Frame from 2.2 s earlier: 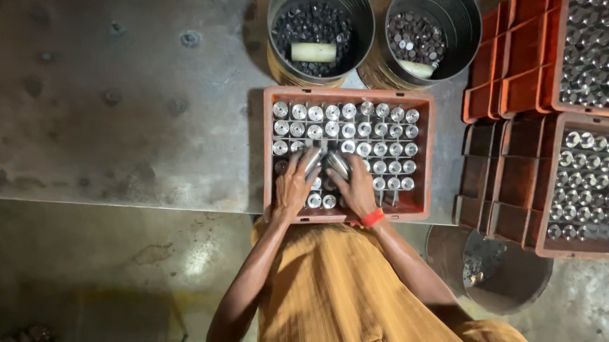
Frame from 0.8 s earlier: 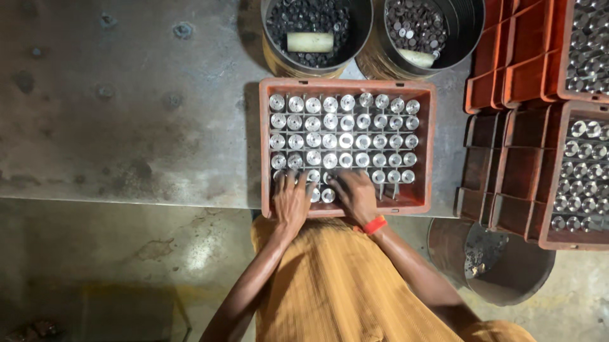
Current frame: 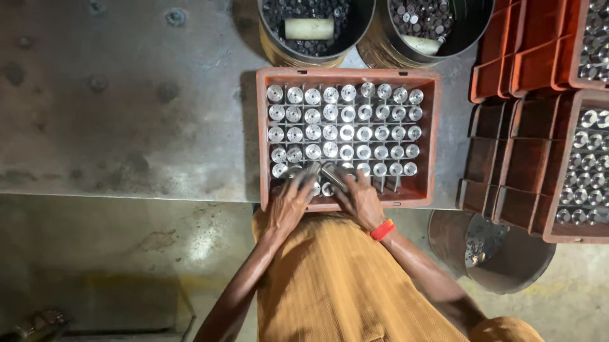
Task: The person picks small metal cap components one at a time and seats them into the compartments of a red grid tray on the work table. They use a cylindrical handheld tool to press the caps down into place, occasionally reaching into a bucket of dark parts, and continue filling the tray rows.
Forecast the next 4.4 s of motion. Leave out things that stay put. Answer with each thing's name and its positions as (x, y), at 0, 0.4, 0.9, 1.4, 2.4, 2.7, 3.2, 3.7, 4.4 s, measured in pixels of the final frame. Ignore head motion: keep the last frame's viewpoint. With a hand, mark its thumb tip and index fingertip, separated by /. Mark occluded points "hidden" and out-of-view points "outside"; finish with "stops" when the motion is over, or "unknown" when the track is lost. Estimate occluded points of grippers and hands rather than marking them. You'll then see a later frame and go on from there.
steel cylinder: (313, 189) (315, 191) (297, 183) (307, 188) hidden hidden hidden hidden hidden
steel cylinder: (327, 189) (329, 190) (362, 187) (329, 186) (322, 190) (322, 190) hidden hidden hidden
steel cylinder: hidden hidden hidden hidden (389, 127) (383, 115) (366, 112) stops
steel cylinder: hidden hidden hidden hidden (341, 133) (341, 133) (340, 131) (334, 150) (348, 133)
steel cylinder: hidden hidden hidden hidden (357, 133) (357, 133) (356, 131) (393, 148) (365, 132)
left hand: (308, 192)/(316, 174) (300, 198)/(320, 181) (312, 190)/(305, 181) (313, 195)/(319, 185) (339, 113)/(340, 109) (331, 136)/(339, 120) (342, 135)/(331, 122) (329, 133)/(334, 131) (341, 153)/(329, 144)
right hand: (336, 192)/(343, 173) (331, 198)/(337, 174) (377, 166)/(379, 151) (344, 194)/(338, 181) (386, 112)/(384, 105) (373, 129)/(380, 112) (349, 132)/(365, 118) (393, 134)/(388, 126) (352, 152)/(366, 138)

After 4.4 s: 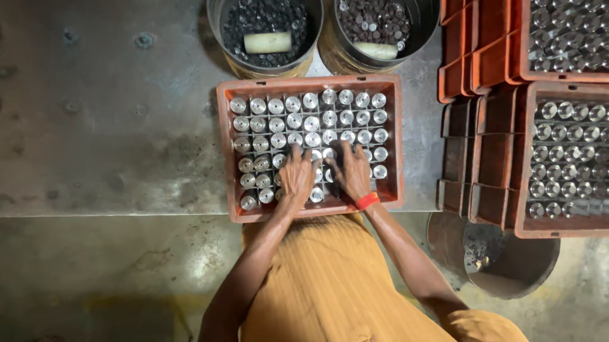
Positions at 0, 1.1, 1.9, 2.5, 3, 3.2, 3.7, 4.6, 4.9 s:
steel cylinder: hidden (325, 166) (325, 166) (327, 166) (334, 178) (329, 170) hidden hidden hidden
steel cylinder: hidden hidden (285, 194) (283, 218) (316, 186) (316, 175) (316, 175) (316, 175) hidden
left hand: (319, 161)/(307, 153) (318, 187)/(305, 174) (296, 193)/(296, 188) (289, 226)/(289, 225) (319, 214)/(323, 184) (312, 213)/(323, 193) (286, 206)/(286, 195) (264, 209)/(262, 201) (322, 161)/(318, 153)
right hand: (328, 158)/(340, 145) (331, 185)/(338, 171) (347, 192)/(350, 182) (343, 203)/(333, 200) (343, 204)/(352, 185) (344, 203)/(346, 188) (339, 220)/(329, 211) (344, 203)/(337, 201) (368, 142)/(374, 133)

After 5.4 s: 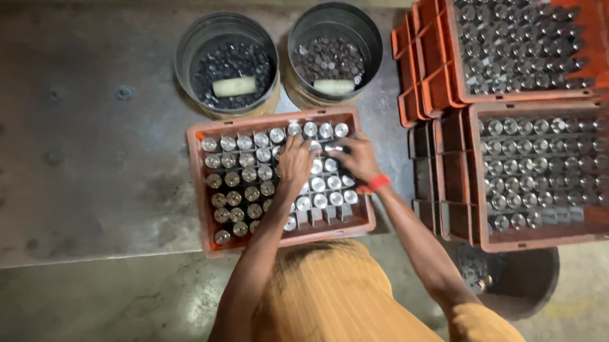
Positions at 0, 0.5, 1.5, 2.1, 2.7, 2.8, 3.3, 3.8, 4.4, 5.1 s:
steel cylinder: hidden hidden (298, 187) (314, 168) (314, 168) (314, 168) (314, 168) (314, 168) (314, 168) hidden
steel cylinder: hidden hidden (355, 190) (331, 163) (331, 163) (331, 163) (331, 163) (331, 163) (331, 163) hidden
steel cylinder: hidden hidden hidden (333, 184) (357, 196) (347, 199) (331, 182) (331, 182) (331, 182) hidden
steel cylinder: hidden hidden hidden hidden hidden hidden (334, 200) (362, 202) (350, 200) hidden
left hand: (323, 150)/(309, 140) (309, 165)/(310, 146) (293, 174)/(300, 172) (318, 195)/(309, 186) (318, 186)/(313, 178) (322, 198)/(313, 180) (322, 211)/(311, 201) (306, 189)/(317, 193) (329, 208)/(328, 197) (328, 165)/(337, 170)
right hand: (331, 154)/(337, 146) (333, 165)/(341, 149) (345, 183)/(350, 172) (334, 192)/(339, 179) (363, 188)/(356, 182) (339, 201)/(348, 189) (332, 207)/(345, 186) (369, 193)/(359, 185) (351, 209)/(356, 197) (379, 198)/(378, 193)

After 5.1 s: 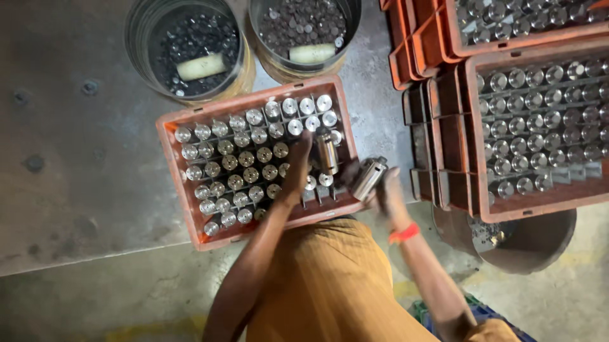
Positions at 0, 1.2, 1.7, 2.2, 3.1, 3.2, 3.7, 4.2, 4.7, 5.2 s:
bucket of brownish caps: (304, 30) (304, 30) (304, 30) (304, 30) (304, 30) (304, 30) (322, 16) (332, 11) (322, 10) (311, 16)
steel cylinder: (326, 152) (308, 109) hidden hidden hidden hidden hidden hidden hidden hidden
steel cylinder: (369, 179) (330, 118) hidden hidden hidden hidden hidden hidden hidden hidden
steel cylinder: hidden hidden (308, 142) (298, 134) hidden hidden hidden hidden hidden hidden
steel cylinder: hidden hidden (340, 175) (344, 156) hidden hidden hidden hidden hidden hidden
left hand: (314, 143)/(326, 146) (335, 116)/(319, 111) (310, 125)/(315, 128) (302, 136)/(306, 126) (202, 177)/(190, 183) (203, 176)/(190, 180) (203, 174)/(186, 181) (212, 170)/(192, 176) (209, 163)/(190, 170) (209, 164)/(200, 177)
right hand: (374, 171)/(374, 165) (326, 145)/(330, 127) (352, 154)/(335, 151) (341, 158)/(344, 142) (347, 94)/(368, 60) (322, 117)/(335, 81) (308, 28)/outside (306, 20)/(312, 10) outside outside

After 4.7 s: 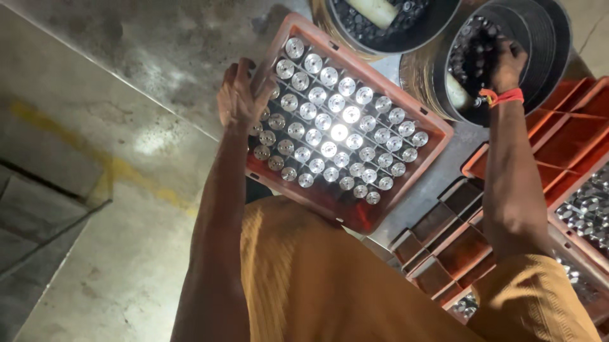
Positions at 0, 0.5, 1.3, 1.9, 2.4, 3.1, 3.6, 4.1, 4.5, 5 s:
bucket of brownish caps: (495, 63) (487, 65) (386, 6) stops
handful of small dark caps: (504, 49) (521, 64) (270, 145) (220, 132) (246, 143) (244, 140) (240, 130) (233, 124) (235, 124) (243, 123)
left hand: (275, 79)/(252, 66) (271, 75)/(250, 75) (275, 133)/(290, 138) (208, 106)/(228, 110) (254, 125)/(264, 124) (247, 120)/(263, 118) (244, 110)/(255, 110) (241, 110)/(250, 107) (244, 108)/(256, 105) (245, 104)/(257, 103)
right hand: (502, 18)/(504, 22) (526, 34)/(531, 40) (253, 138)/(258, 134) (254, 159)/(257, 153) (261, 140)/(267, 133) (268, 136)/(270, 128) (291, 121)/(296, 113) (280, 116)/(282, 116) (273, 119)/(283, 109) (287, 116)/(293, 110)

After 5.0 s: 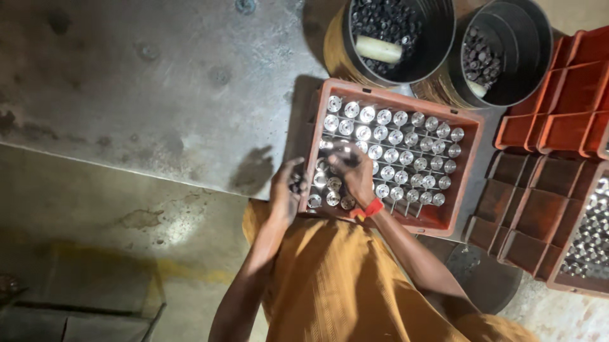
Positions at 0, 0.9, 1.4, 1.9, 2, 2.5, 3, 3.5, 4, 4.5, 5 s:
handful of small dark caps: (297, 181) (290, 175) (313, 190) (287, 177) (286, 179) (302, 183) (307, 207) (310, 205) (312, 201) (314, 190) (309, 195)
left hand: (294, 163)/(301, 159) (284, 160)/(292, 161) (314, 169)/(315, 168) (280, 165)/(290, 164) (278, 164)/(286, 162) (283, 163)/(302, 179) (307, 193)/(311, 192) (307, 185)/(312, 190) (308, 183)/(315, 191) (320, 182)/(320, 175) (308, 176)/(309, 181)
right hand: (330, 160)/(332, 153) (332, 126)/(335, 123) (320, 179)/(312, 170) (342, 123)/(342, 115) (338, 112)/(339, 104) (318, 170)/(315, 159) (340, 199)/(339, 193) (329, 195)/(332, 189) (344, 187)/(350, 177) (332, 182)/(332, 175) (337, 166)/(342, 162)

